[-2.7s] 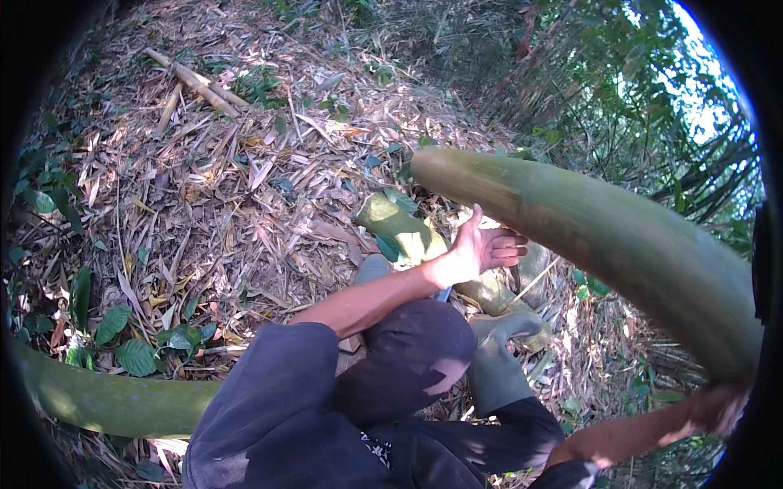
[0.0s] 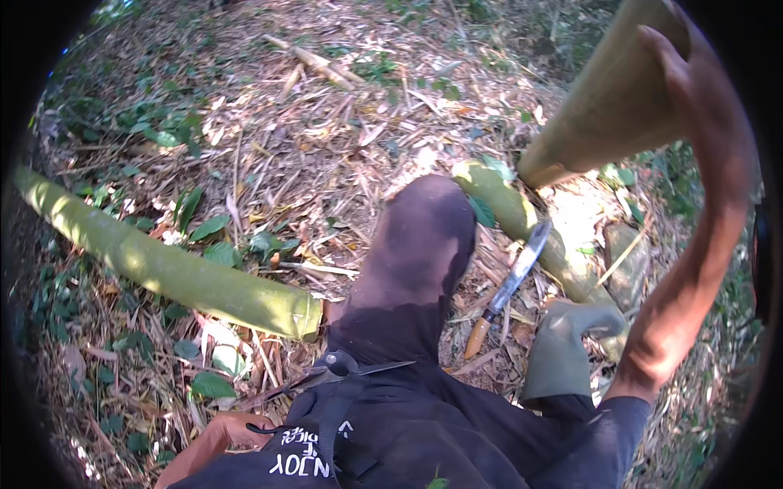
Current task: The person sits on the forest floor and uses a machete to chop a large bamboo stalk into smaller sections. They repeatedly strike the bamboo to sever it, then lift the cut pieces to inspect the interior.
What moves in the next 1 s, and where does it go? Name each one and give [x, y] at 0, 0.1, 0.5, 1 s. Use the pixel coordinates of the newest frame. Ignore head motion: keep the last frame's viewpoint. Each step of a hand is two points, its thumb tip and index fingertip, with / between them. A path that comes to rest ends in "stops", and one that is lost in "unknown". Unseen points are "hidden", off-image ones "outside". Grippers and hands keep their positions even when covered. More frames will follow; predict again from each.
cut hollow bamboo section: hidden hidden [623, 77] [601, 13]
left hand: [265, 449]/[276, 450] [265, 438]/[282, 437] [300, 460]/[344, 457] outside

